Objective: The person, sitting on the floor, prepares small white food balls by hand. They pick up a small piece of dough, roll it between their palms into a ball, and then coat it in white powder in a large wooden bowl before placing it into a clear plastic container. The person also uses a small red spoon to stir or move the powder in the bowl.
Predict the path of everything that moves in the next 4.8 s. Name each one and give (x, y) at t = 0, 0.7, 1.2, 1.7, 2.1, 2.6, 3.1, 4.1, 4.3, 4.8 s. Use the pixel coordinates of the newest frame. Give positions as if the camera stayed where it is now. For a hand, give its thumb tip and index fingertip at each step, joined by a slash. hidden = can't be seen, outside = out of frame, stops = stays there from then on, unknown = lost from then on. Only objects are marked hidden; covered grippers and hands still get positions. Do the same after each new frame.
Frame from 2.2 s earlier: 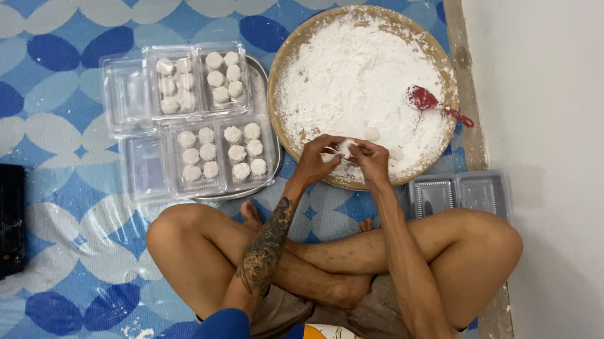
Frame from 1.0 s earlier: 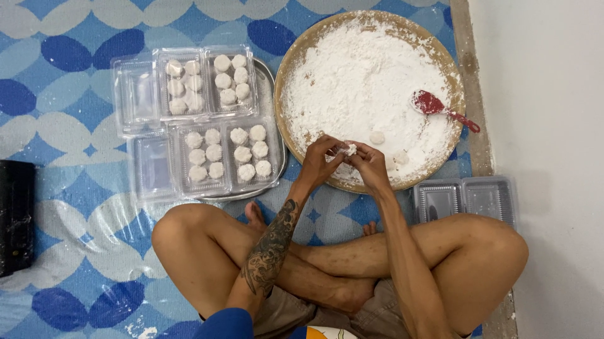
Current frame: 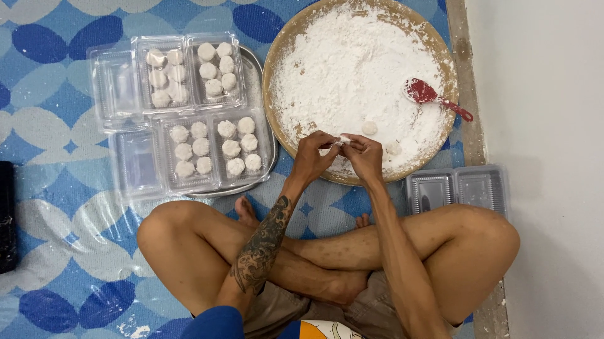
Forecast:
left hand: (337, 146)/(339, 142) (337, 144)/(338, 134) (341, 146)/(342, 134) (335, 140)/(334, 130) (335, 141)/(335, 125) (337, 144)/(338, 136) (336, 146)/(339, 138) (337, 142)/(340, 128) (341, 144)/(343, 132) (336, 142)/(342, 139)

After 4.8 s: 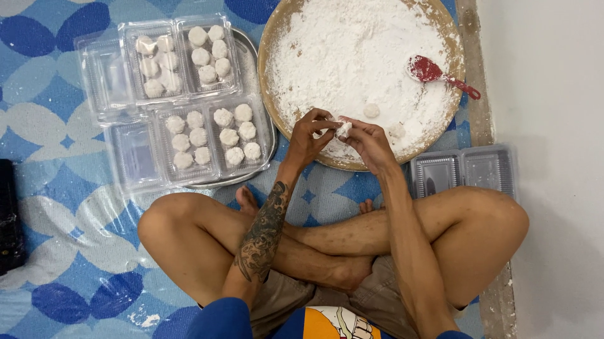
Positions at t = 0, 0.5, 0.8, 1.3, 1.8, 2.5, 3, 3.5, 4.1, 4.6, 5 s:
small white dough ball: (343, 129) (343, 123) (340, 127) (348, 125) (343, 125) (341, 125) (345, 121) (345, 115) (347, 115) (349, 115) (356, 110)
small white pinching tool: (323, 130) (324, 129) (328, 128) (335, 127) (324, 127) (321, 125) (315, 120) (308, 114) (313, 116) (334, 116) (324, 119)
left hand: (332, 129)/(339, 126) (336, 127)/(339, 117) (336, 129)/(339, 120) (344, 137)/(343, 106) (333, 129)/(335, 119) (336, 125)/(337, 117) (339, 129)/(339, 101) (315, 116)/(314, 93) (321, 115)/(320, 97) (344, 117)/(349, 103) (331, 120)/(331, 99)
right hand: (347, 131)/(340, 119) (344, 131)/(344, 115) (344, 131)/(341, 123) (346, 124)/(345, 115) (358, 119)/(342, 116) (344, 128)/(341, 119) (343, 121)/(346, 114) (342, 117)/(342, 111) (351, 109)/(349, 112) (356, 110)/(351, 113) (353, 114)/(355, 105)

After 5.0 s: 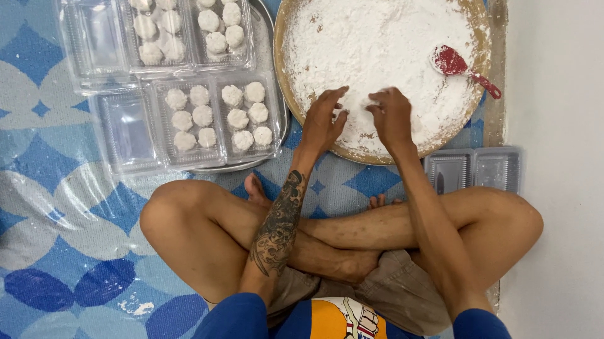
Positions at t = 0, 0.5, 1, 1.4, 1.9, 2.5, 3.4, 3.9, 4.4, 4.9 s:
small white dough ball: (369, 103) (367, 105) (365, 108) (387, 101) (381, 100) (374, 99) (375, 106) hidden hidden hidden
left hand: (344, 112)/(347, 89) (338, 104)/(336, 85) (356, 113)/(361, 100) (351, 114)/(356, 102) (338, 106)/(344, 91) (331, 107)/(338, 88) (331, 109)/(338, 92) (330, 112)/(337, 95) stops
right hand: (365, 107)/(369, 97) (365, 104)/(363, 106) (371, 103)/(372, 101) (374, 107)/(380, 91) (363, 109)/(364, 113) (372, 94)/(374, 90) (365, 105)/(372, 105) (358, 108)/(363, 110) (361, 122)/(364, 109) (365, 106)/(362, 102)

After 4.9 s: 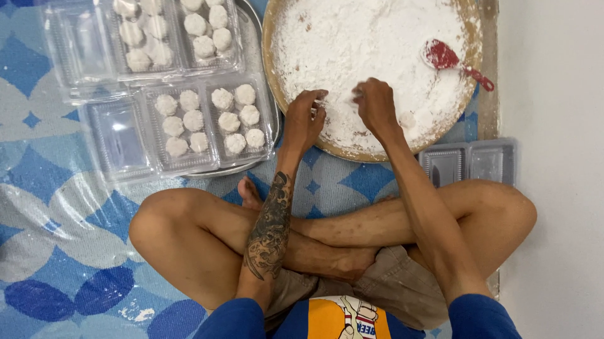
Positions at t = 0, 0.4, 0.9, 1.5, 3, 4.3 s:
small white dough ball: hidden hidden (363, 97) hidden (367, 96) (377, 95)
right hand: (356, 98)/(353, 94) (351, 96)/(354, 97) (358, 108)/(360, 91) (348, 101)/(352, 104) (360, 96)/(355, 87) (368, 97)/(372, 88)

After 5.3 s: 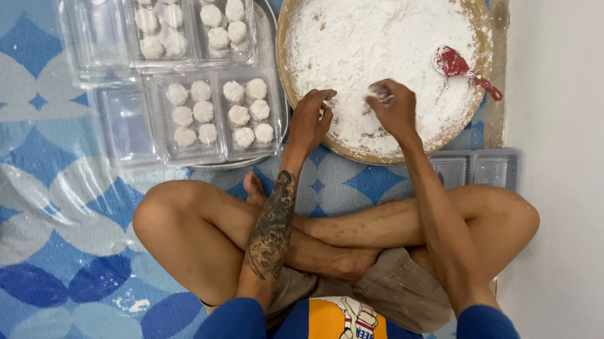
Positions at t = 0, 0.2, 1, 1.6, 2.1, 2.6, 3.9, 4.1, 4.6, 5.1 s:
small white dough ball: (381, 96) (384, 96) hidden hidden hidden (365, 103) (363, 103) (360, 102) (363, 104) (364, 108)
small white pinching tool: (326, 105) (324, 105) (327, 107) (325, 105) (327, 108) (350, 103) hidden hidden hidden (351, 109)
left hand: (327, 107)/(334, 91) (327, 105)/(333, 91) (330, 109)/(337, 93) (327, 106)/(333, 91) (331, 111)/(336, 97) (356, 104)/(357, 94) (359, 107)/(359, 98) (358, 106)/(357, 93) (361, 116)/(360, 95) (353, 113)/(355, 106)
right hand: (367, 101)/(370, 90) (375, 96)/(371, 80) (362, 99)/(360, 101) (367, 104)/(365, 96) (362, 105)/(360, 100) (363, 116)/(373, 94) (365, 106)/(369, 98) (359, 111)/(365, 99) (364, 108)/(368, 95) (364, 113)/(368, 103)

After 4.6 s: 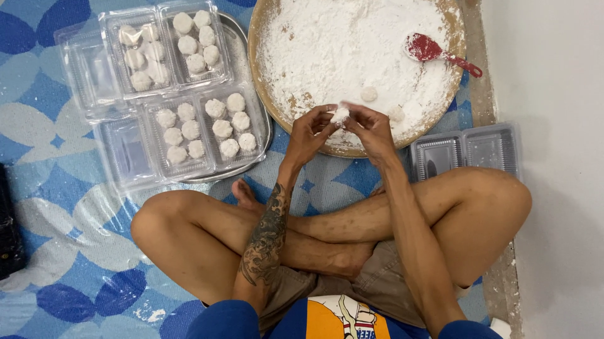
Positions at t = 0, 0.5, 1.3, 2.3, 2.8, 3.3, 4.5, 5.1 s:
left hand: (341, 126)/(337, 107) (334, 124)/(335, 117) (334, 122)/(333, 108) (333, 120)/(332, 108) (339, 126)/(336, 119) (343, 138)/(338, 109) (339, 124)/(336, 117) (338, 129)/(337, 112)
right hand: (341, 118)/(344, 105) (343, 123)/(346, 112) (349, 123)/(348, 107) (337, 124)/(339, 120) (341, 122)/(341, 122) (341, 123)/(345, 116) stops

